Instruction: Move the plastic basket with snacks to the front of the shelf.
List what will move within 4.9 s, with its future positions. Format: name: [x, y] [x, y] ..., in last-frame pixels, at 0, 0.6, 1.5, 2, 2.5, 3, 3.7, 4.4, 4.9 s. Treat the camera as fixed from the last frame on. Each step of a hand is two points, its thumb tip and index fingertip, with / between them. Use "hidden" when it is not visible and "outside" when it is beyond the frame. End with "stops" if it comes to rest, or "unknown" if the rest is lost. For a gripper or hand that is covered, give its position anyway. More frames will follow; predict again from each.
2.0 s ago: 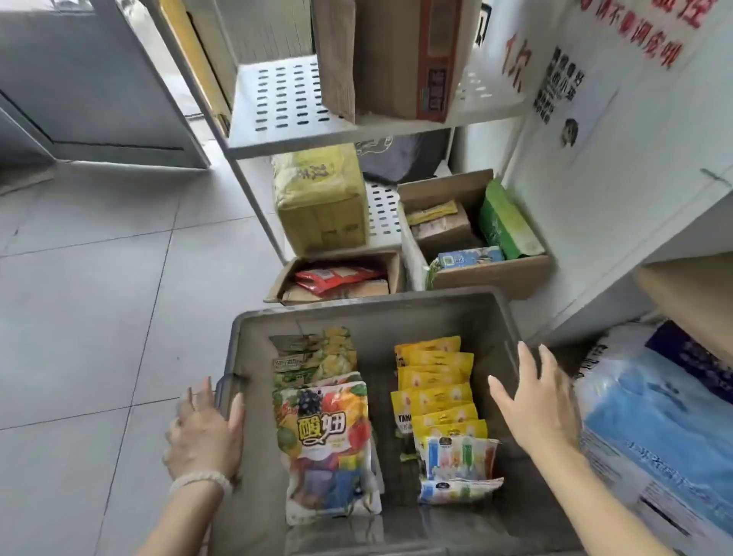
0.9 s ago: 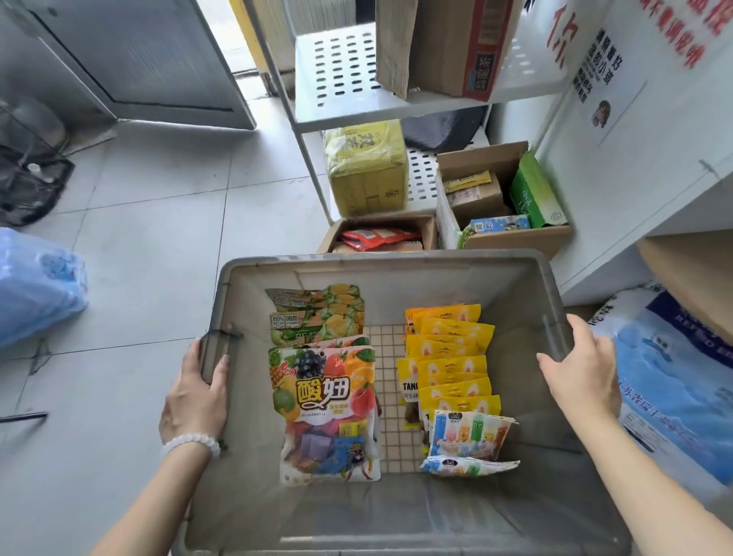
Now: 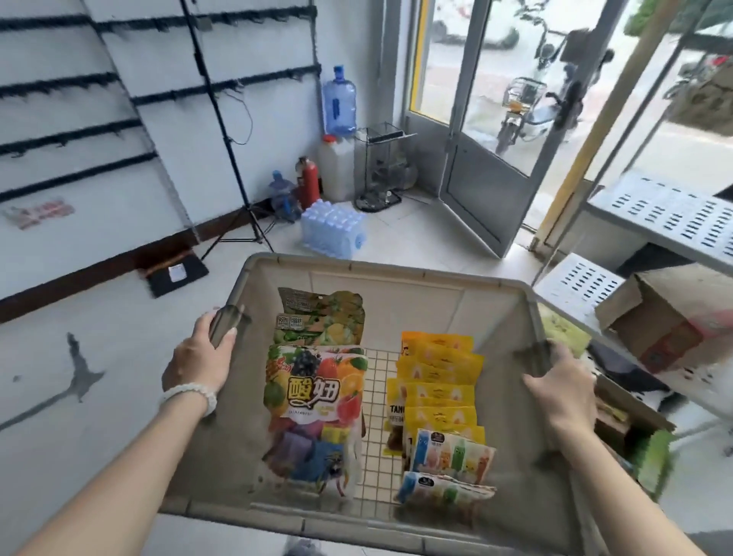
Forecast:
gray plastic basket: [381, 407] [128, 488] outside outside outside outside [26, 316] stops
colored pencil candy bag: [443, 493] [253, 509] [27, 338] outside [25, 263] [55, 292] [94, 339] [101, 343] [101, 343]
colored pencil candy bag: [451, 457] [234, 471] outside outside [4, 240] [40, 273] [80, 321] [86, 325] [86, 325]
yellow cola gummy bag: [444, 433] [222, 453] [1, 305] outside [13, 242] [49, 274] [89, 321] [96, 329] [96, 329]
yellow cola gummy bag: [440, 417] [220, 438] [7, 303] outside [20, 245] [55, 277] [93, 322] [100, 326] [100, 326]
left hand: [231, 328]/[215, 316] outside outside outside outside outside outside outside outside
right hand: [524, 373]/[543, 341] [274, 343]/[272, 309] [40, 229]/[43, 202] [9, 204]/[17, 185] [24, 191]/[30, 178] [50, 230]/[57, 218] [86, 282]/[94, 270] [37, 268]/[44, 266] outside

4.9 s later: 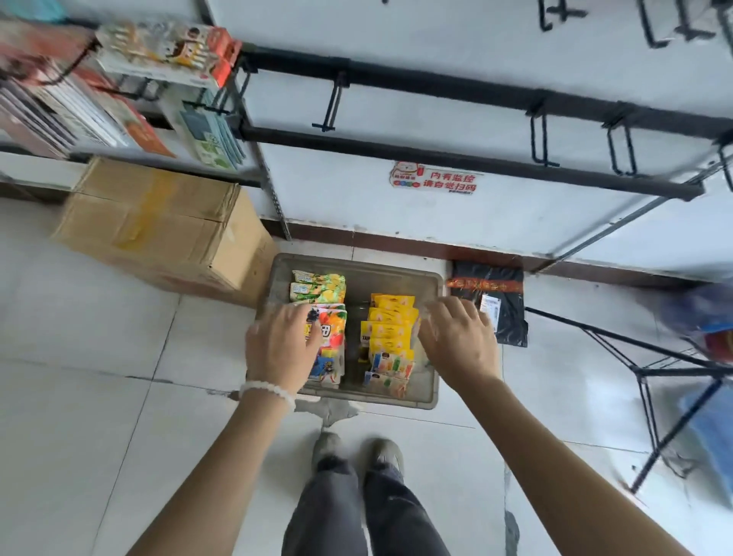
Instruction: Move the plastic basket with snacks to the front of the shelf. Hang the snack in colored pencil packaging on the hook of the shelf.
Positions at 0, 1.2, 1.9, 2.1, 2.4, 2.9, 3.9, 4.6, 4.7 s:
colored pencil candy bag: [386, 384] [386, 384] [383, 383] [376, 379] [367, 358] [324, 270] hidden hidden hidden
colored pencil candy bag: [392, 365] [392, 365] [384, 364] [382, 354] [378, 335] [413, 254] hidden hidden hidden
left hand: [316, 320]/[310, 311] [376, 369]/[370, 356] [368, 373]/[366, 374] [359, 370]/[355, 371] [344, 356]/[343, 353] [281, 241]/[268, 261] unknown
right hand: [427, 320]/[428, 316] [395, 349]/[397, 342] [392, 357]/[391, 358] [391, 354]/[388, 353] [396, 330]/[395, 329] [422, 209]/[415, 203] unknown

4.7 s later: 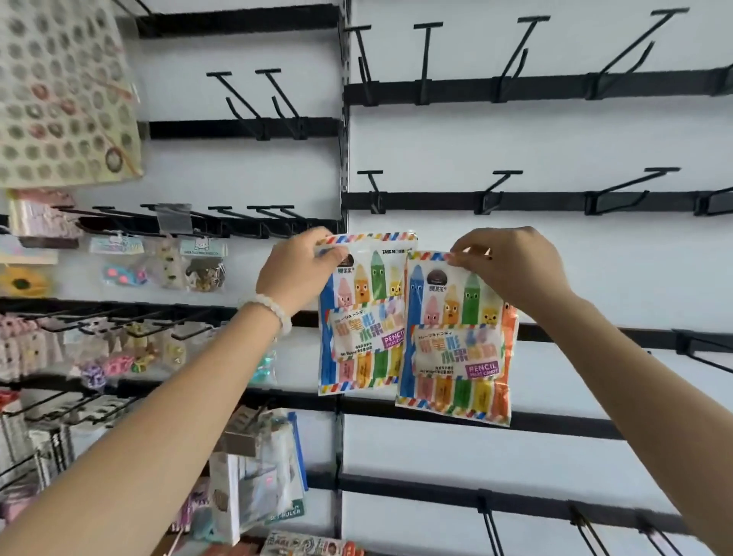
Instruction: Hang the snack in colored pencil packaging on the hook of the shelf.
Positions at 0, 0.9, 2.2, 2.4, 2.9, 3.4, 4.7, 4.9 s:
colored pencil candy bag: [363, 314] [353, 255] [343, 262] stops
colored pencil candy bag: [457, 338] [418, 278] [386, 271] [379, 267] [374, 260] [370, 255] [374, 265] [374, 265]
left hand: [345, 245]/[338, 256] [339, 185]/[327, 211] [340, 203]/[347, 206] [354, 201]/[349, 209] [346, 192]/[341, 207] [340, 186]/[336, 199] [350, 210]/[347, 205] [352, 210]/[343, 201]
right hand: [450, 250]/[454, 250] [420, 200]/[426, 201] [385, 199]/[389, 201] [375, 198]/[379, 198] [386, 191]/[386, 191] [381, 182]/[381, 182] [393, 202]/[395, 204] [395, 201]/[396, 205]

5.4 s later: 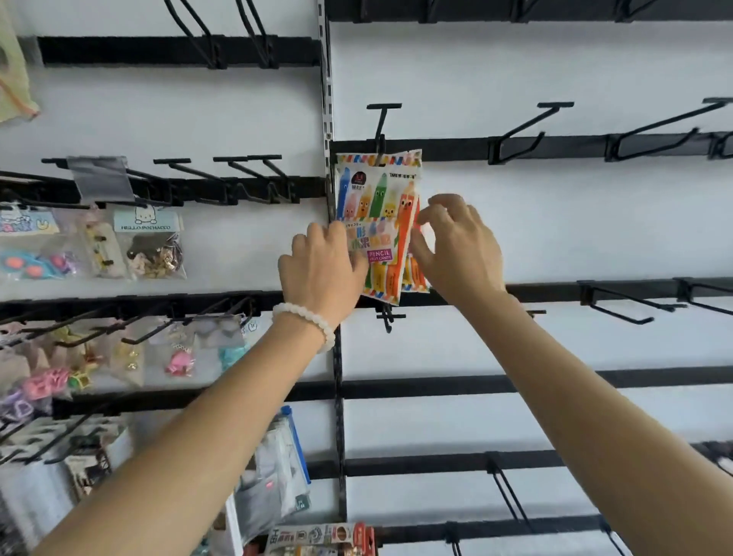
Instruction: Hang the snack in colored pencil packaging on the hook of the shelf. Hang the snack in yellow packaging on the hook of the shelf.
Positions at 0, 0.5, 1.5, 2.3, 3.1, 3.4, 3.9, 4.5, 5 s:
left hand: [359, 245]/[338, 232] [461, 443]/[440, 427] outside outside outside outside outside outside outside
right hand: [415, 224]/[422, 219] [516, 445]/[514, 444] outside outside outside outside outside outside outside

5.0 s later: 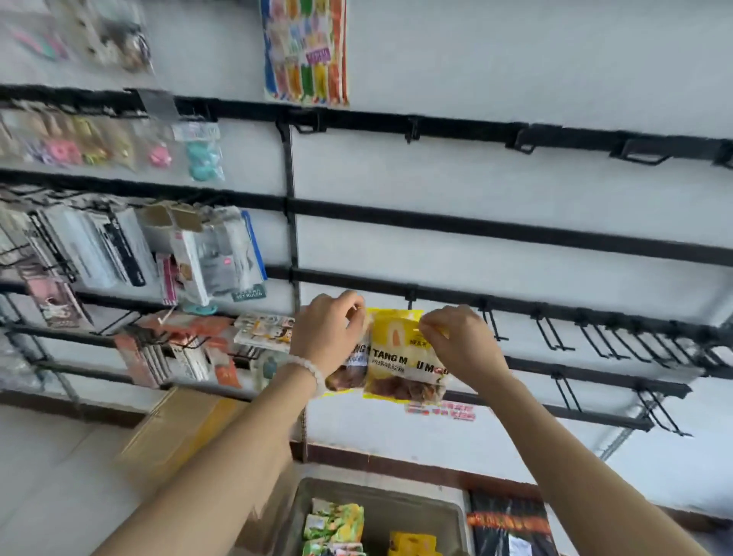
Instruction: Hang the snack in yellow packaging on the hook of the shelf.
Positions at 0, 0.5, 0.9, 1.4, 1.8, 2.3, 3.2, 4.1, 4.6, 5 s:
yellow cola gummy bag: [407, 357] [346, 267] [373, 213] [423, 76] [402, 40] outside outside outside [434, 3] [434, 3]
yellow cola gummy bag: [353, 359] [299, 257] [335, 215] [372, 111] [352, 73] [354, 23] [333, 10] [306, 8] [402, 20] [420, 17]
left hand: [361, 308]/[360, 311] [320, 196]/[322, 200] [351, 160]/[356, 161] [396, 5]/[397, 13] outside outside outside outside outside outside
right hand: [423, 323]/[416, 325] [382, 228]/[379, 232] [407, 153]/[400, 162] outside/[441, 15] outside outside outside outside outside outside

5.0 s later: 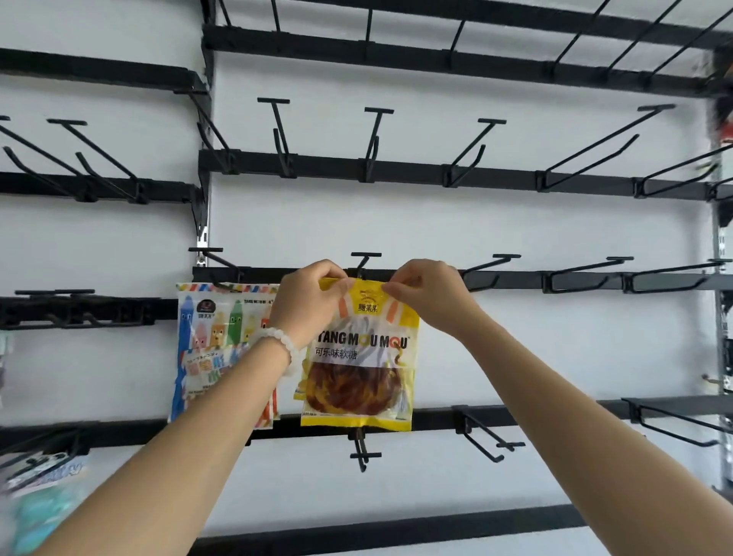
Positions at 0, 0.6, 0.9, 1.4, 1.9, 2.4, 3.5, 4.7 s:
yellow cola gummy bag: [361, 355] [355, 341] [355, 351] [361, 351] [357, 346] [359, 341] hidden hidden
left hand: [353, 273]/[350, 282] [345, 260]/[343, 268] [346, 274]/[343, 282] [344, 280]/[337, 285] [344, 281]/[335, 284] [335, 282]/[327, 271] outside outside
right hand: [383, 282]/[390, 289] [378, 264]/[385, 269] [379, 278]/[381, 281] [374, 281]/[376, 279] [377, 285]/[375, 279] [383, 296]/[385, 284] outside outside

